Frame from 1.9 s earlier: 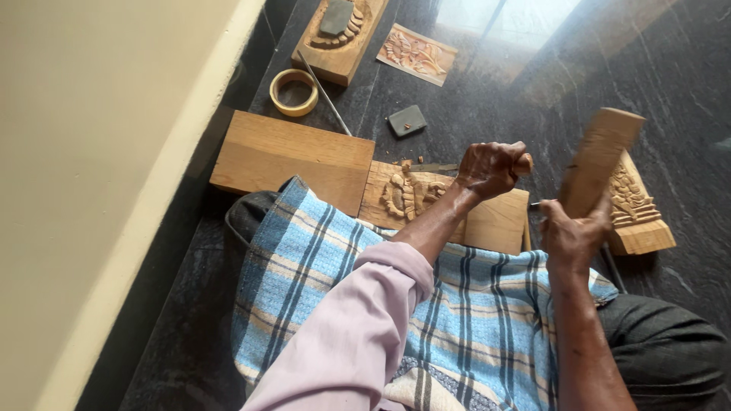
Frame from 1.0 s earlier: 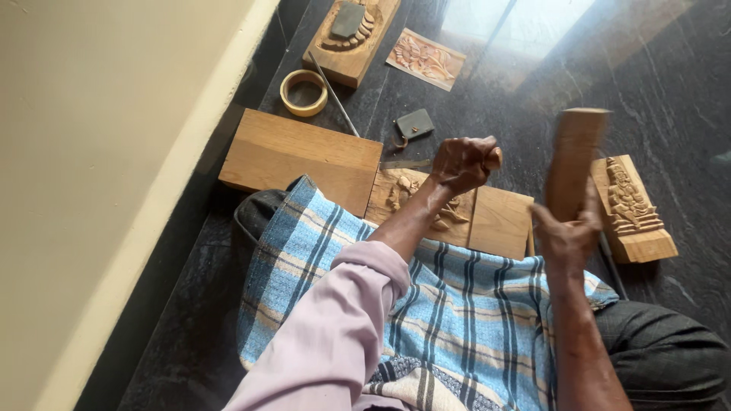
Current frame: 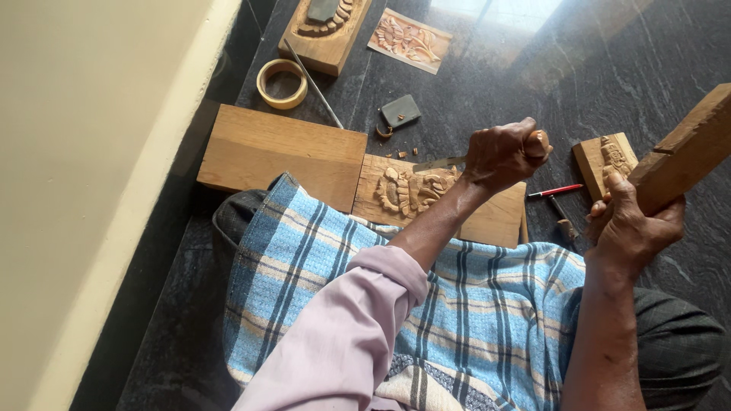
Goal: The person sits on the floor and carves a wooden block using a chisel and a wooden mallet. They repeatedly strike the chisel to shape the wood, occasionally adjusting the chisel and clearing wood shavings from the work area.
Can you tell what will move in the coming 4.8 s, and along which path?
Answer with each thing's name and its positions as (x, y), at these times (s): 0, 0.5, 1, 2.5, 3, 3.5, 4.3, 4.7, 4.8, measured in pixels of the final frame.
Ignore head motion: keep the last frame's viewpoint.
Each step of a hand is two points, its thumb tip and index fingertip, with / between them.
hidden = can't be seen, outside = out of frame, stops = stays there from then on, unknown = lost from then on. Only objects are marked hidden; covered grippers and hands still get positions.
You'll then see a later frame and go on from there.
wooden-handled chisel: (477, 158) (476, 160) (474, 161) (478, 165) (477, 163) (473, 161) (475, 167) (468, 136) (480, 112)
wooden block mallet: (674, 162) (671, 149) (570, 160) (608, 161) (622, 155) (571, 165) (634, 152) (618, 152) (622, 155)
left hand: (547, 143)/(525, 149) (542, 135)/(522, 155) (540, 138)/(520, 154) (541, 153)/(522, 167) (538, 144)/(525, 156) (535, 141)/(521, 158) (540, 150)/(524, 166) (520, 101)/(509, 122) (540, 89)/(535, 88)
right hand: (613, 178)/(647, 172) (605, 176)/(656, 163) (539, 199)/(577, 165) (557, 187)/(594, 169) (570, 180)/(611, 159) (541, 205)/(588, 167) (575, 177)/(618, 161) (564, 180)/(607, 158) (565, 182)/(609, 165)

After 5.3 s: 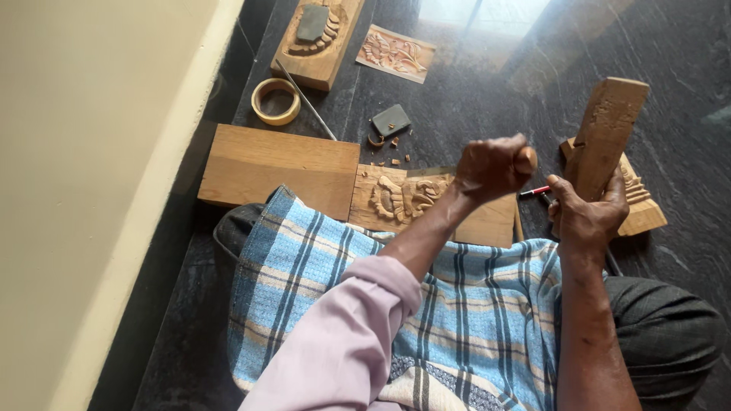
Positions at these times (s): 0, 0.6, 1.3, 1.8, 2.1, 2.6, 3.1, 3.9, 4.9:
wooden block mallet: (600, 147) (608, 149) (545, 157) (577, 152) (605, 150) (623, 150) (545, 167) (626, 161) (562, 163)
left hand: (532, 150)/(515, 161) (512, 133)/(506, 143) (509, 135)/(513, 152) (513, 142)/(501, 158) (533, 143)/(516, 160) (517, 143)/(503, 159) (519, 150)/(505, 162) (529, 151)/(511, 168) (514, 155)/(506, 164)
right hand: (552, 175)/(589, 156) (555, 177)/(595, 158) (526, 196)/(562, 159) (539, 184)/(573, 156) (560, 178)/(592, 160) (566, 180)/(609, 157) (533, 210)/(564, 168) (575, 187)/(610, 170) (530, 202)/(565, 168)

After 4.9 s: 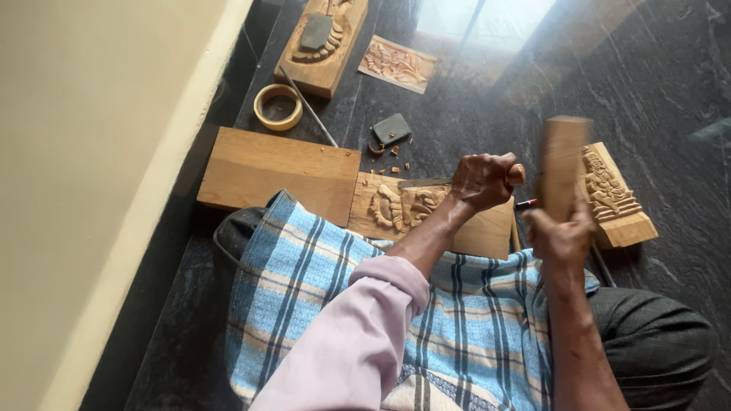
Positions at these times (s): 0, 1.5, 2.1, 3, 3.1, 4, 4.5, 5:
wooden block mallet: (562, 176) hidden (593, 182) (621, 185) (628, 184) (530, 199) (614, 189) (633, 183)
left hand: (515, 167)/(507, 175) (513, 166)/(501, 179) (525, 166)/(507, 180) (522, 171)/(504, 184) (519, 168)/(505, 179) (505, 175)/(489, 187) (518, 169)/(503, 181) (521, 169)/(510, 181)
right hand: (531, 213)/(565, 181) (696, 212)/(697, 211) (546, 226)/(582, 205) (563, 217)/(611, 194) (565, 219)/(621, 195) (513, 241)/(547, 198) (560, 221)/(620, 197) (570, 214)/(631, 186)

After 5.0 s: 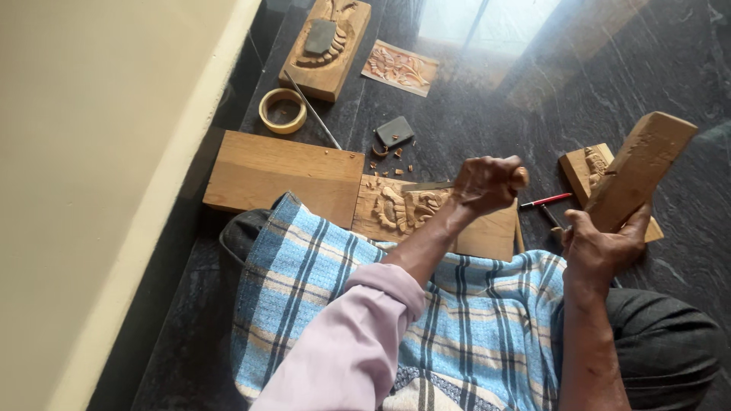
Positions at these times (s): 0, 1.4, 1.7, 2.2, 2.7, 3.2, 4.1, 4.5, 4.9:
wooden block mallet: (633, 179) (615, 177) (600, 175) (608, 175) (570, 173) (583, 170) (549, 177) (636, 178) (637, 178)
left hand: (522, 167)/(511, 179) (524, 159)/(512, 172) (524, 162)/(509, 174) (526, 171)/(515, 182) (521, 162)/(508, 174) (514, 161)/(504, 171) (510, 154)/(498, 170) (523, 159)/(510, 175) (520, 165)/(504, 178)
right hand: (571, 211)/(631, 182) (559, 212)/(615, 186) (550, 211)/(610, 179) (555, 206)/(613, 175) (538, 218)/(585, 169) (545, 210)/(593, 172) (526, 219)/(574, 175) (577, 207)/(625, 185) (571, 215)/(641, 191)

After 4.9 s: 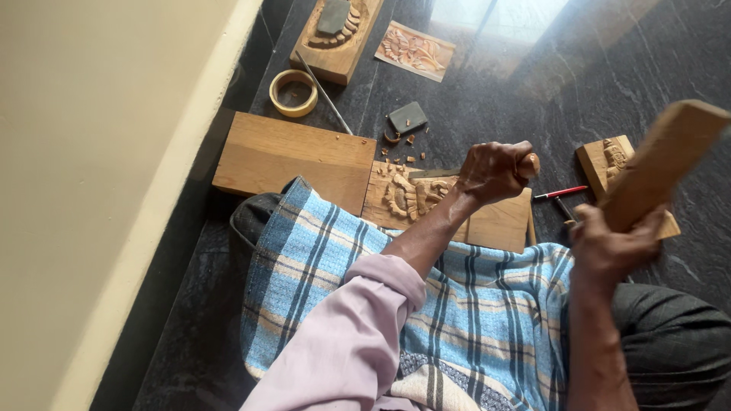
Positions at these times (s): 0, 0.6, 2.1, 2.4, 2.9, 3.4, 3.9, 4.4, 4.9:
wooden-handled chisel: (472, 170) (466, 183) (475, 172) (471, 171) (456, 168) (470, 170) (466, 170) (468, 167) (467, 174)
wooden block mallet: (656, 171) (594, 205) (698, 241) (575, 193) (630, 181) (655, 176) (591, 174) (655, 180) (566, 184)
left hand: (535, 155)/(517, 168) (523, 182)/(512, 192) (540, 160)/(522, 174) (537, 158)/(520, 168) (513, 154)/(501, 170) (534, 155)/(515, 170) (528, 155)/(512, 171) (532, 149)/(517, 164) (525, 164)/(508, 175)
right hand: (584, 207)/(659, 185) (532, 233)/(600, 215) (634, 243)/(697, 235) (539, 223)/(568, 197) (565, 202)/(623, 184) (582, 205)/(647, 190) (542, 209)/(598, 180) (585, 209)/(647, 195) (536, 214)/(567, 197)

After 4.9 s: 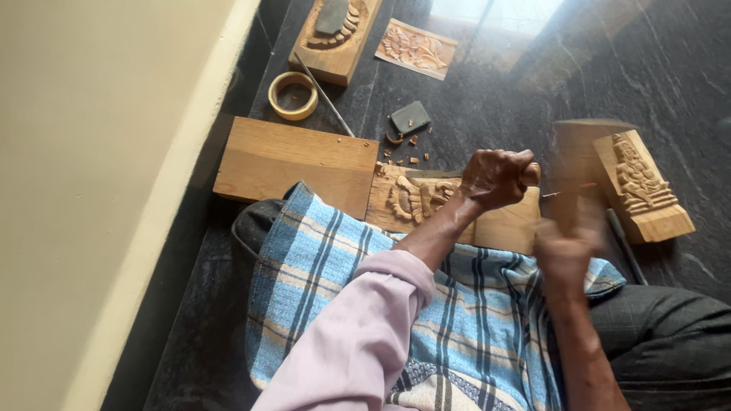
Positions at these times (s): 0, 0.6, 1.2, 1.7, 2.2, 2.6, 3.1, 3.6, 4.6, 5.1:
wooden-handled chisel: (472, 174) (469, 178) (477, 172) (470, 167) (469, 168) (470, 162) (464, 168) (466, 166) (462, 171) (448, 127)
wooden block mallet: (576, 183) (620, 200) (631, 188) (563, 180) (629, 178) (605, 175) (633, 174) (644, 171) (606, 174) (624, 164)
left hand: (532, 162)/(514, 174) (526, 173)/(515, 182) (540, 159)/(524, 174) (536, 148)/(519, 160) (531, 149)/(517, 164) (532, 152)/(525, 165) (527, 149)/(512, 165) (531, 143)/(513, 163) (521, 157)/(511, 171) (493, 116)/(490, 123)
right hand: (545, 215)/(577, 196) (545, 226)/(592, 207) (566, 218)/(616, 198) (535, 223)/(583, 180) (557, 211)/(610, 182) (548, 207)/(608, 181) (568, 203)/(624, 178) (571, 203)/(636, 183) (553, 208)/(609, 178) (581, 197)/(603, 179)

